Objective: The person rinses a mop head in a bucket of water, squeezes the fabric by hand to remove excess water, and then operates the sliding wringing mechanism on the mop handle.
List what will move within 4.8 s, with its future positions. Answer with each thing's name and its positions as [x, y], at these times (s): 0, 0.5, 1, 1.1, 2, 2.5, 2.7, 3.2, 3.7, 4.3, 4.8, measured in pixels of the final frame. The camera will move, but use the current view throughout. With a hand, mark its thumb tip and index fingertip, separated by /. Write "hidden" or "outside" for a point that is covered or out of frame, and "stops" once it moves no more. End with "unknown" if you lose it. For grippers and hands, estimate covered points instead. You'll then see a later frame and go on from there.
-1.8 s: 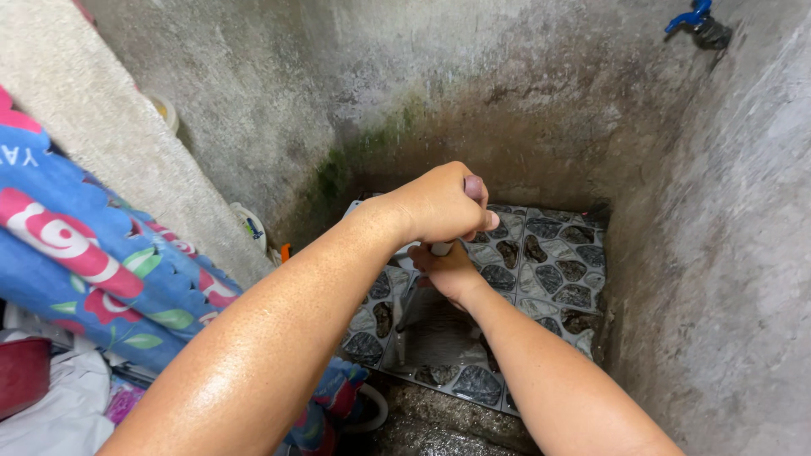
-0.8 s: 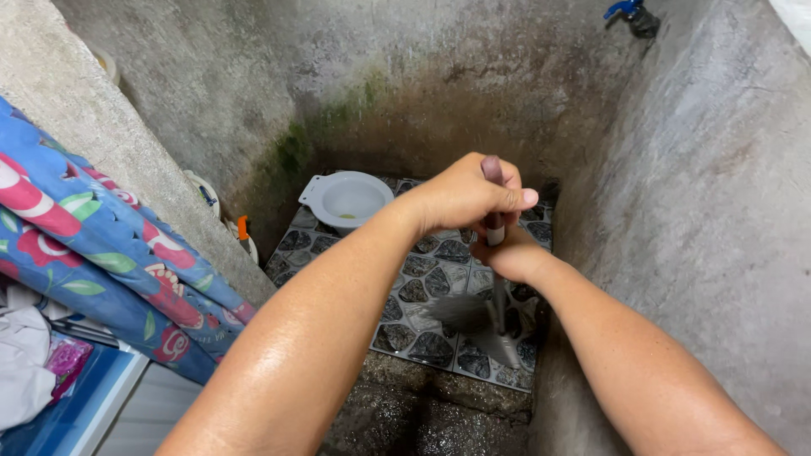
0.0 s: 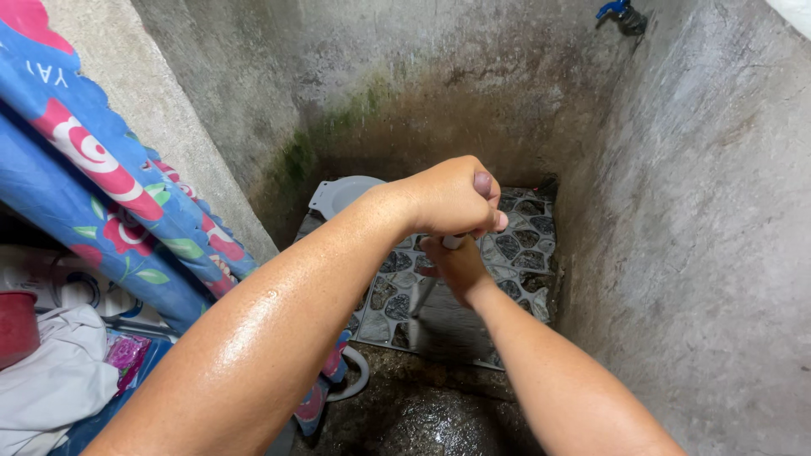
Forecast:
long-handled mop with grey strings: [424, 289] [449, 302] [528, 300] [533, 297] [474, 277] [361, 260] [342, 272] [353, 243] [362, 217] [412, 215] [338, 194]
left hand: [500, 224]/[475, 232] [538, 216]/[513, 221] [569, 210]/[543, 216] [572, 215]/[546, 222] [502, 163]/[468, 183] [421, 152]/[397, 170] [414, 168]/[379, 173] [359, 192]/[322, 192] [404, 145]/[380, 152] [397, 146]/[377, 156] [357, 111]/[336, 122]
right hand: [424, 243]/[426, 235] [444, 255]/[452, 259] [499, 255]/[505, 250] [501, 251]/[511, 242] [434, 226]/[449, 216] [354, 214]/[354, 208] [328, 206]/[328, 204] [306, 246]/[299, 236] [360, 192]/[355, 182] [376, 188]/[373, 185] [317, 163]/[323, 155]

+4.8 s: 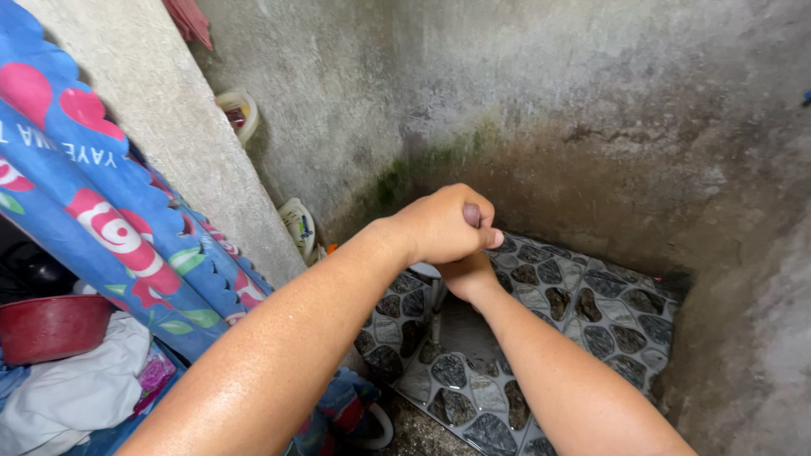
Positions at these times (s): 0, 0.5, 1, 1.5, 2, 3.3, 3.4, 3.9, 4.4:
long-handled mop with grey strings: [441, 304] [417, 250] [516, 213] [492, 216] [415, 215] hidden hidden [376, 227] [385, 261]
left hand: [496, 240]/[468, 245] [478, 186]/[458, 189] [538, 104]/[524, 118] [527, 117]/[506, 139] [437, 194]/[418, 202] [491, 149]/[452, 166] [478, 152]/[443, 170] [403, 224]/[399, 214] [359, 265]/[360, 259]
right hand: [427, 249]/[435, 238] [407, 221]/[406, 211] [468, 177]/[467, 178] [470, 189]/[464, 194] [377, 239]/[371, 232] [410, 215]/[412, 207] [401, 219]/[406, 217] [356, 269]/[350, 257] [329, 290]/[324, 283]

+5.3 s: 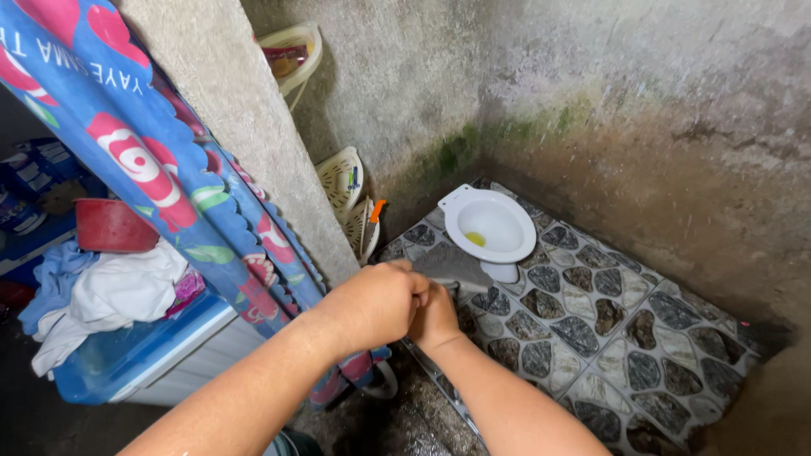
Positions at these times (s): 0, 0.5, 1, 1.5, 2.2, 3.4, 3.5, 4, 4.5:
long-handled mop with grey strings: [449, 281] [447, 292] [389, 282] [407, 285] [399, 276] [409, 267] [408, 273] [400, 262] [400, 226]
left hand: [412, 304]/[419, 303] [379, 278]/[393, 269] [315, 316]/[320, 298] [361, 303]/[348, 299] [339, 296]/[331, 297] [385, 297]/[358, 318] [388, 291]/[363, 315] [409, 290]/[381, 302] [421, 239]/[403, 254]
right hand: [404, 300]/[403, 295] [361, 275]/[358, 252] [307, 317]/[293, 285] [355, 299]/[348, 284] [344, 296]/[336, 291] [356, 309]/[365, 307] [356, 308]/[361, 304] [370, 307]/[371, 302] [386, 265]/[385, 252]

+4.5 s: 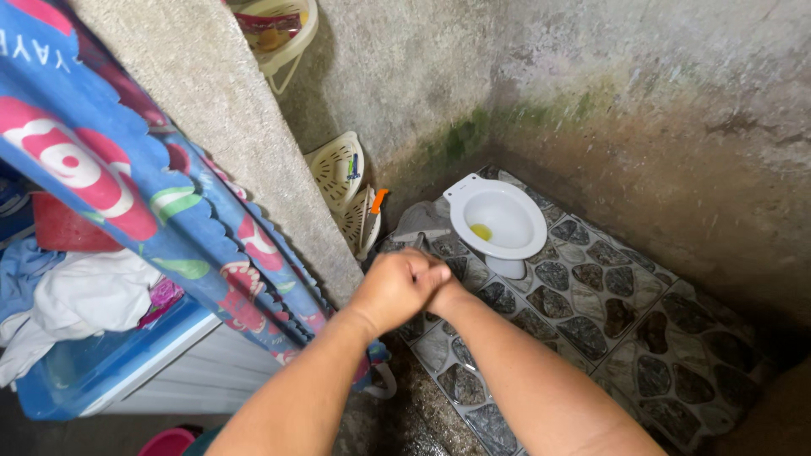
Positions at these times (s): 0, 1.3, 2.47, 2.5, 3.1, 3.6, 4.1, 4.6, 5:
long-handled mop with grey strings: [419, 243] [423, 335] [466, 248] [469, 246] [471, 228] [515, 184] [521, 74] [543, 98] [545, 70]
left hand: [449, 271]/[426, 285] [484, 454]/[425, 445] [508, 316]/[476, 315] [516, 310]/[483, 310] [530, 215]/[491, 231] [579, 163]/[548, 183] [581, 28]/[555, 62] outside outside
right hand: [399, 280]/[398, 265] [400, 390]/[397, 369] [439, 289]/[445, 293] [442, 286]/[446, 288] [441, 240]/[450, 233] [479, 207]/[481, 196] [493, 118]/[485, 111] [494, 91]/[480, 89] [496, 84]/[485, 77]

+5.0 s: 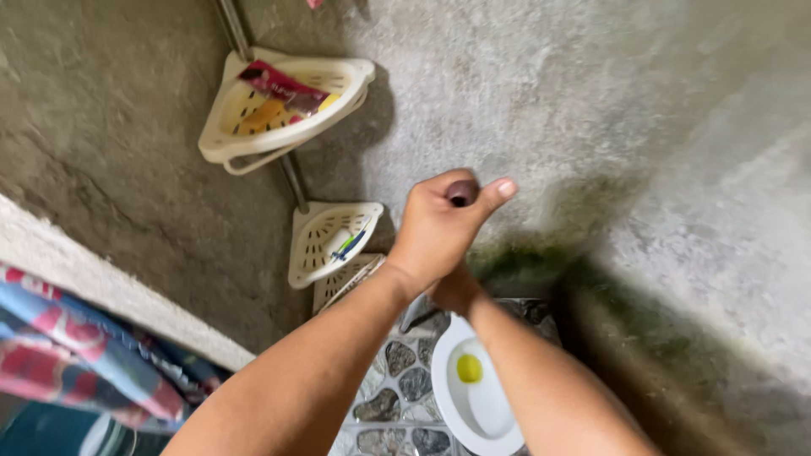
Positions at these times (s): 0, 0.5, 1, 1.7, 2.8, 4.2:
long-handled mop with grey strings: [418, 308] [461, 259] [417, 289] [236, 417] outside hidden
left hand: [507, 189]/[458, 218] [521, 122]/[480, 162] [503, 145]/[458, 183] [69, 339]/[62, 367] outside unknown
right hand: [411, 263]/[407, 247] [428, 233]/[423, 223] [378, 271]/[372, 263] [173, 398]/[189, 394] unknown

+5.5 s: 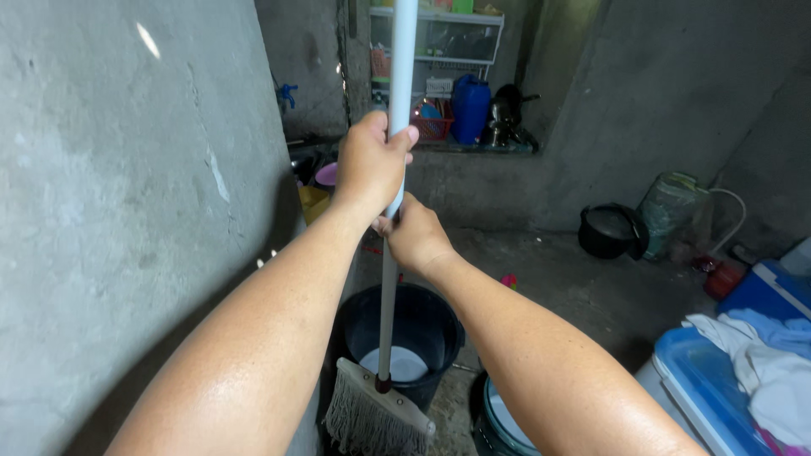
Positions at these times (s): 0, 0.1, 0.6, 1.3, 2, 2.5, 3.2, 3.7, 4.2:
long-handled mop with grey strings: [394, 209] [395, 194] [401, 160] [398, 208] [389, 254] [382, 283] [386, 291] [391, 282] [396, 289]
left hand: [415, 128]/[408, 130] [416, 120]/[407, 115] [413, 93]/[401, 78] [412, 199]/[405, 190] [413, 161]/[410, 159] [408, 198]/[404, 198] [419, 215]/[421, 206] [421, 203]/[422, 194] [427, 227]/[428, 223]
right hand: [370, 216]/[383, 206] [373, 206]/[386, 189] [388, 158]/[397, 141] [391, 228]/[393, 218] [385, 207]/[391, 192] [376, 245]/[379, 232] [389, 262]/[388, 251] [393, 243]/[395, 234] [404, 255]/[405, 254]

